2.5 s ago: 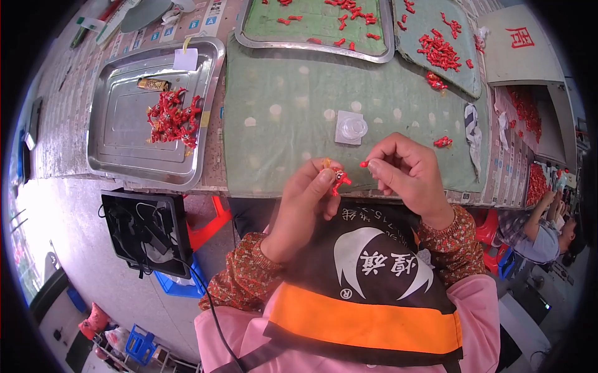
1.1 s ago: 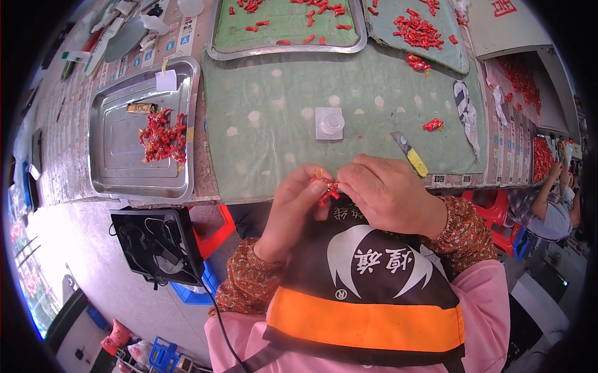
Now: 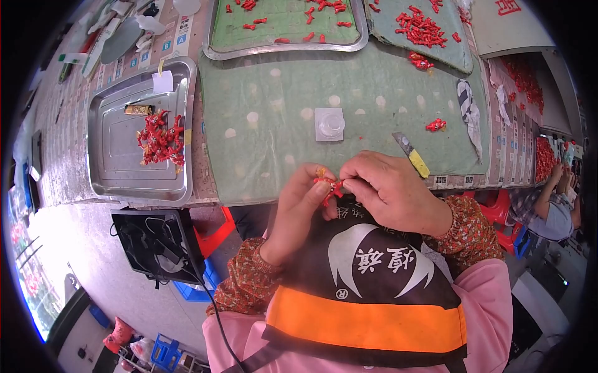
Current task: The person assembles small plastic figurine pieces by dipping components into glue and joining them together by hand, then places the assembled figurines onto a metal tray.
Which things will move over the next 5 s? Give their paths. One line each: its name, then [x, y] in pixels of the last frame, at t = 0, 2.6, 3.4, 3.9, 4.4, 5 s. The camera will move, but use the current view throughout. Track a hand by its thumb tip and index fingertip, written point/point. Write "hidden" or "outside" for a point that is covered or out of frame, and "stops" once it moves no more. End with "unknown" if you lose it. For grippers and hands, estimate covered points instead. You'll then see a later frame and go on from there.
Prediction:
red and gold plastic figurine: [332, 187] [329, 188] [329, 188] [330, 187] [330, 187] [316, 186]

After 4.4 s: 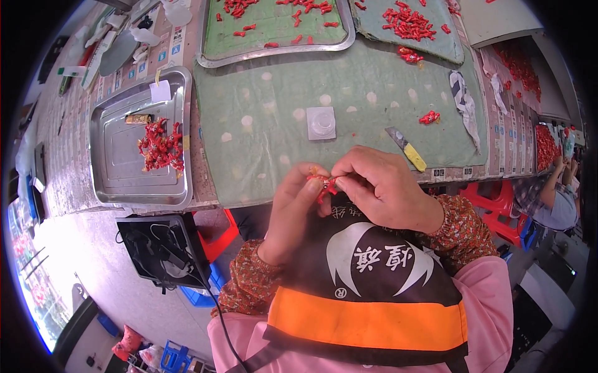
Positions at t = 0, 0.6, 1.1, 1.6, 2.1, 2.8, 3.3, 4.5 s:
red and gold plastic figurine: [325, 185] [311, 184] [311, 186] [321, 183] [324, 195] [231, 159] [150, 159] hidden
left hand: [317, 181]/[325, 176] [298, 173]/[317, 177] [296, 176]/[319, 180] [320, 192]/[315, 178] [326, 201]/[321, 187] [231, 163]/[230, 153] [154, 167]/[148, 157] [329, 212]/[314, 218]
right hand: [348, 178]/[347, 174] [340, 176]/[329, 167] [333, 176]/[327, 174] [342, 179]/[342, 172] [344, 189]/[348, 185] [363, 163]/[358, 151] [415, 138]/[410, 132] [457, 125]/[459, 119]

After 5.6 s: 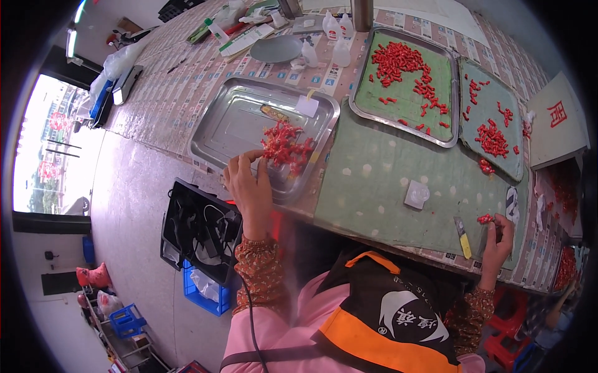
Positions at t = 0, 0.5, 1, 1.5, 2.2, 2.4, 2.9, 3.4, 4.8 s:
red and gold plastic figurine: hidden hidden hidden hidden [266, 150] [265, 155] [383, 243] [394, 272] [392, 275]
left hand: [263, 162]/[259, 154] [274, 166]/[264, 154] [278, 165]/[268, 157] [272, 150]/[266, 140] [279, 150]/[269, 143] [278, 153]/[269, 146] [379, 243]/[385, 237] [389, 272]/[394, 269] [390, 274]/[395, 273]
right hand: [493, 224]/[497, 216] [494, 226]/[496, 218] [495, 226]/[497, 218] [494, 227]/[497, 219] [494, 226]/[496, 218] [495, 227]/[497, 220] [461, 253]/[465, 242] [409, 272]/[414, 268] [407, 275]/[412, 273]

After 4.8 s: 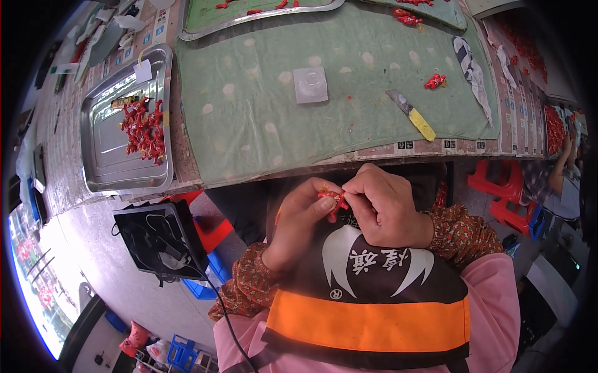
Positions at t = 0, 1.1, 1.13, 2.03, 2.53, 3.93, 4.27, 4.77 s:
red and gold plastic figurine: [334, 201] [129, 144] [129, 144] hidden hidden hidden hidden hidden
red and gold plastic figurine: [435, 82] [435, 82] [435, 82] [435, 81] [370, 121] [289, 146] [291, 148] [294, 147]
left hand: [331, 201]/[339, 195] [134, 144]/[125, 141] [133, 144]/[122, 141] [305, 177]/[321, 176] [345, 158]/[335, 129] [293, 151]/[290, 144] stops
right hand: [352, 195]/[357, 192] [469, 103]/[472, 99] [476, 100]/[478, 96] [436, 94]/[436, 80] [375, 138]/[377, 115] outside outside outside

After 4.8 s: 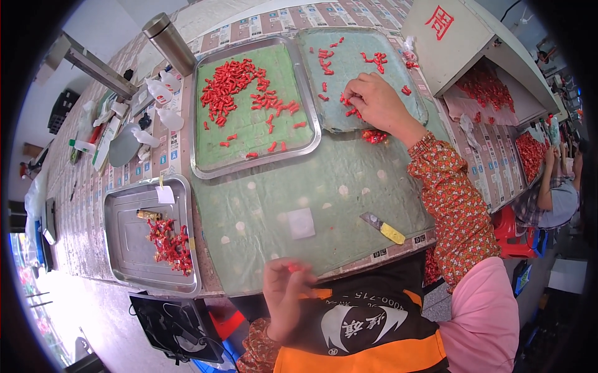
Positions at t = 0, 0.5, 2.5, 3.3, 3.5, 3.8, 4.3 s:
red and gold plastic figurine: [294, 268] [296, 268] hidden [299, 267] [300, 266] [307, 265] [315, 270]
small red plastic limb piece: hidden hidden hidden [334, 115] [340, 160] [335, 233] [325, 268]
right hand: [355, 98]/[354, 96] [353, 99]/[351, 97] [342, 102]/[341, 99] [343, 118]/[343, 114] [353, 162]/[353, 157] [348, 238]/[350, 236] [337, 272]/[337, 271]

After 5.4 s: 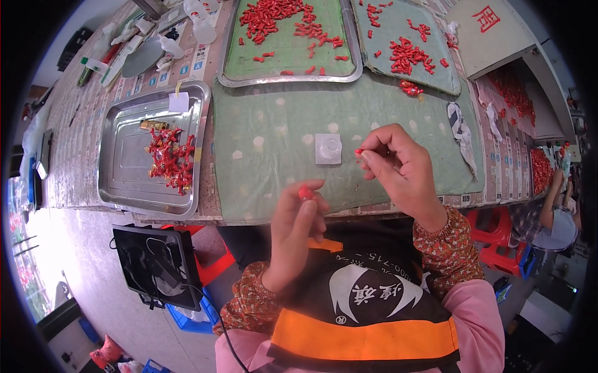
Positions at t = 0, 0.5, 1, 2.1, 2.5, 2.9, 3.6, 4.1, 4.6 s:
red and gold plastic figurine: [306, 193] [308, 193] [313, 193] [311, 197] [313, 196] [314, 199] [316, 205] [320, 210] [324, 218]
small red plastic limb piece: [359, 151] [339, 141] [340, 148] [354, 171] [347, 183] [338, 195] [327, 201] [327, 208] [329, 216]
left hand: [312, 204]/[318, 186] [309, 200]/[317, 183] [314, 201]/[318, 181] [310, 202]/[311, 187] [309, 200]/[311, 186] [313, 204]/[313, 190] [321, 211]/[310, 195] [317, 215]/[311, 206] [314, 215]/[315, 215]
right hand: [366, 156]/[367, 151] [349, 143]/[349, 135] [353, 148]/[352, 141] [363, 165]/[359, 169] [355, 180]/[354, 178] [349, 195]/[347, 191] [335, 203]/[336, 199] [334, 211]/[335, 206] [335, 218]/[339, 215]

